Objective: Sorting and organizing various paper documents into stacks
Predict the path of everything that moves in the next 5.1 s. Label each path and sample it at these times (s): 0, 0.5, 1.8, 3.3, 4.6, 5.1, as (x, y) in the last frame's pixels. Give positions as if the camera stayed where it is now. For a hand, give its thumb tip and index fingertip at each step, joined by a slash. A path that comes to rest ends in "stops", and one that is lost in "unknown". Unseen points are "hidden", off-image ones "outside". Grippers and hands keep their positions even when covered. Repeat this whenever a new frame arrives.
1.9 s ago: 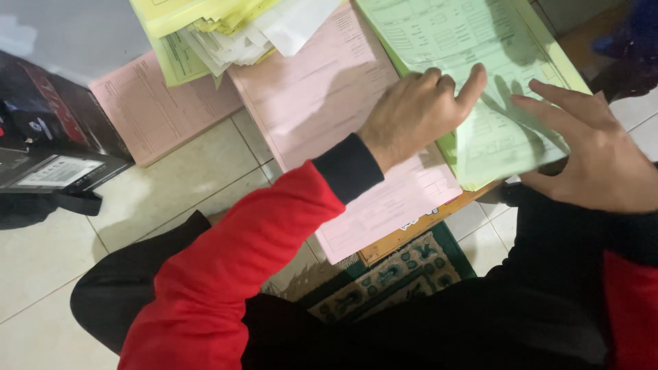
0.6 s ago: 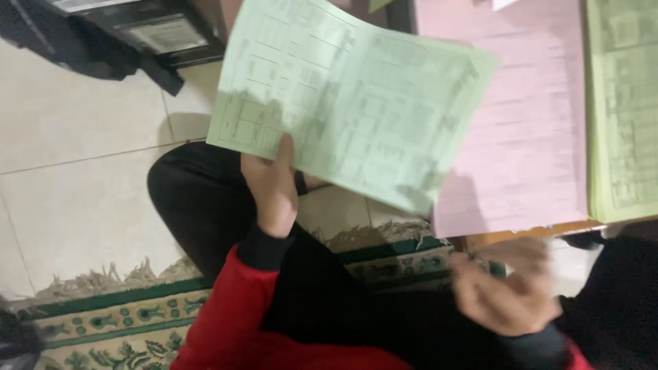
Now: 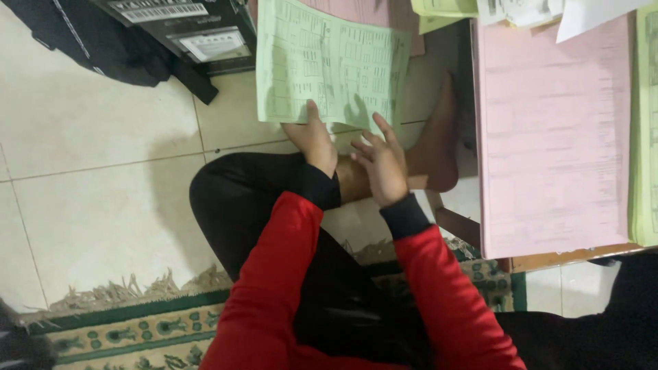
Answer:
green printed form: (331, 67) (342, 47) (342, 23) (342, 23) hidden hidden
pink faintly printed form: (555, 132) (555, 132) (555, 132) (540, 177) (354, 65) (345, 53)
left hand: (311, 100)/(283, 98) (315, 74)/(296, 77) (308, 67)/(304, 68) (595, 286)/(591, 209) (342, 106)/(317, 102) (341, 78)/(323, 88)
right hand: (367, 134)/(376, 116) (372, 92)/(378, 90) (378, 67)/(385, 54) (642, 271)/(639, 258) (380, 198)/(392, 162) (368, 90)/(380, 79)

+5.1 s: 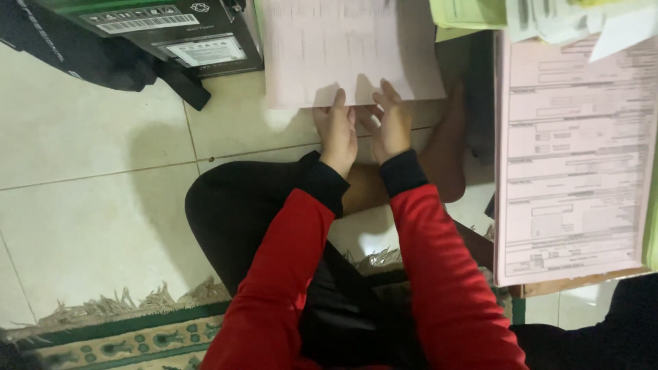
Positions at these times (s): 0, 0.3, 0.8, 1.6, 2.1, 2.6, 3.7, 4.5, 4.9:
pink faintly printed form: (350, 49) (348, 39) (346, 27) (333, 11) stops
yellow printed form: outside outside outside outside outside outside (491, 167) (355, 82) (354, 79)
left hand: (346, 82)/(326, 89) (330, 80)/(322, 83) (321, 73)/(307, 70) (333, 93)/(315, 79) outside outside (469, 175)/(460, 188) (270, 68)/(270, 63) (306, 48)/(276, 62)
right hand: (376, 94)/(387, 81) (373, 65)/(378, 45) (381, 44)/(381, 40) (488, 297)/(468, 289) outside outside outside/(549, 347) (380, 119)/(386, 116) (379, 99)/(376, 96)

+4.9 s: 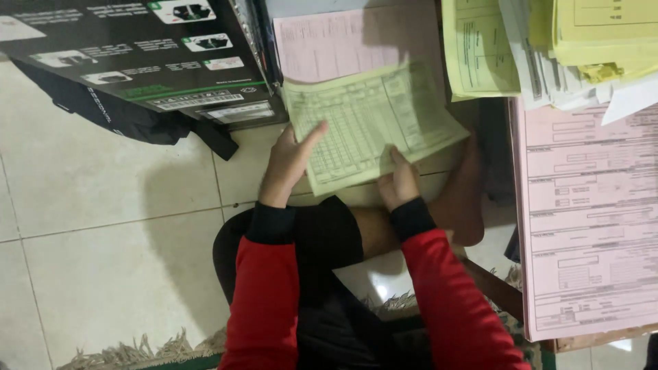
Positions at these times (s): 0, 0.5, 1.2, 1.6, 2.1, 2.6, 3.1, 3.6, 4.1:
yellow printed form: (368, 125) (368, 86) (364, 70) (364, 69) (361, 64) stops
left hand: (331, 110)/(299, 116) (325, 134)/(315, 150) (326, 129)/(312, 137) (349, 149)/(335, 137) (342, 136)/(327, 129) (348, 143)/(343, 114) (342, 150)/(337, 112) (337, 116)/(337, 122) (347, 143)/(344, 106)
right hand: (392, 144)/(389, 141) (392, 125)/(391, 127) (386, 112)/(380, 116) (374, 113)/(363, 120) (398, 107)/(396, 106) (428, 97)/(425, 88) (425, 101)/(432, 89) (459, 100)/(455, 99) (433, 101)/(439, 99)

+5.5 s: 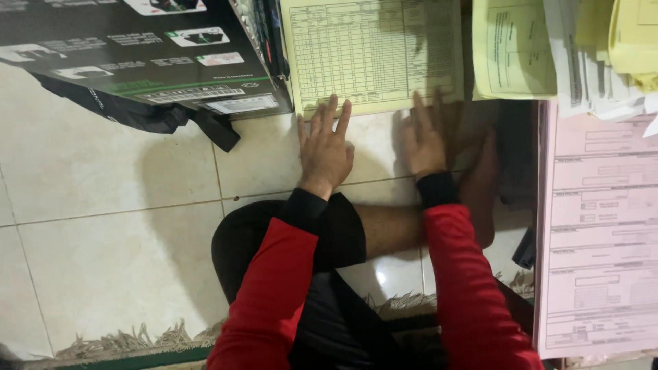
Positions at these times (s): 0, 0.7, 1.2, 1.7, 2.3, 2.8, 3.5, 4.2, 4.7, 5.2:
yellow printed form: (373, 53) (359, 62) stops
pink printed form: (602, 234) (602, 234) (602, 234) (592, 240) (568, 263) (549, 240) (386, 240) (398, 126) (395, 104) (386, 94)
left hand: (350, 147)/(348, 104) (396, 144)/(391, 115) (603, 368)/(635, 310) (623, 365)/outside (424, 290)/(415, 263) (405, 344)/(395, 332) (287, 260)/(328, 236) (392, 174)/(365, 151) (389, 155)/(370, 148) (372, 143)/(376, 143)
right hand: (407, 123)/(412, 93) (446, 349)/(423, 335) outside outside outside outside (472, 334)/(462, 336) (457, 230)/(453, 214) (441, 154)/(440, 155) (440, 119)/(434, 128)

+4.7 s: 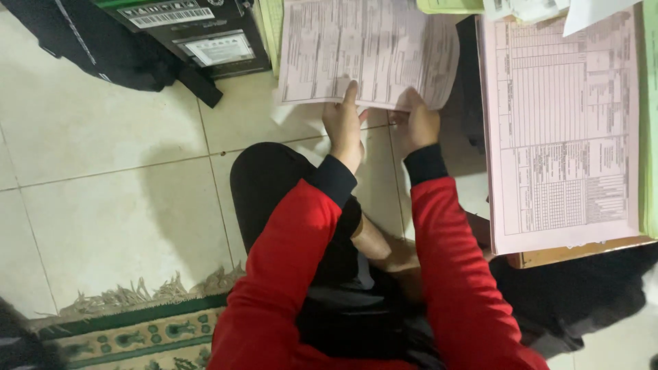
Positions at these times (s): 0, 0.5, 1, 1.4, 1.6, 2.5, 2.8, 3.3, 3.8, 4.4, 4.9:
pink printed form: (365, 51) (357, 44) (342, 22) (345, 20) (344, 21) (342, 14) (343, 19) (347, 31) stops
green printed form: (652, 123) (652, 123) (652, 123) (652, 123) (652, 123) (652, 123) (652, 123) (652, 123) (652, 123) (652, 123) outside
left hand: (356, 85)/(341, 88) (343, 82)/(350, 88) (337, 60)/(347, 68) (341, 45)/(338, 64) (345, 43)/(341, 61) (334, 42)/(335, 44) (335, 47)/(339, 45) (396, 91)/(380, 75) outside outside outside
right hand: (408, 90)/(409, 97) (404, 57)/(401, 68) (393, 46)/(400, 45) (392, 53)/(394, 59) (394, 57)/(394, 63) (406, 46)/(405, 25) (386, 70)/(401, 47) (463, 247)/(489, 214) outside outside outside

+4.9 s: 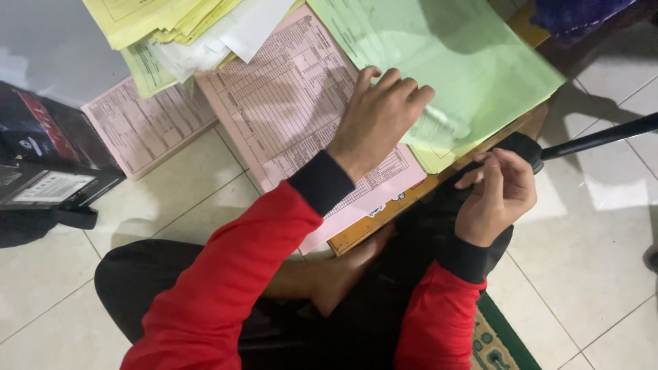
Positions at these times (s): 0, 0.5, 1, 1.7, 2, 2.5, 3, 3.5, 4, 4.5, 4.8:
green printed form: (447, 62) (358, 181) (153, 244) (172, 138) (175, 127) (156, 116) (143, 122) (127, 126) (134, 121) (146, 115) (137, 118)
left hand: (410, 115)/(423, 91) (282, 228)/(296, 222) (1, 321)/(37, 288) (116, 206)/(100, 191) (130, 182)/(121, 175) (105, 170)/(136, 175) (94, 170)/(130, 171) (56, 175)/(108, 174) (66, 173)/(120, 173) (84, 168)/(125, 165) (159, 159)/(133, 132)
right hand: (494, 160)/(494, 154) (476, 177)/(427, 159) (218, 273)/(198, 252) (185, 175)/(188, 147) (186, 157)/(189, 134) (178, 142)/(183, 125) (168, 138)/(178, 131) (150, 128)/(167, 121) (198, 107)/(204, 100) (201, 108)/(215, 96) (200, 103)/(209, 92)

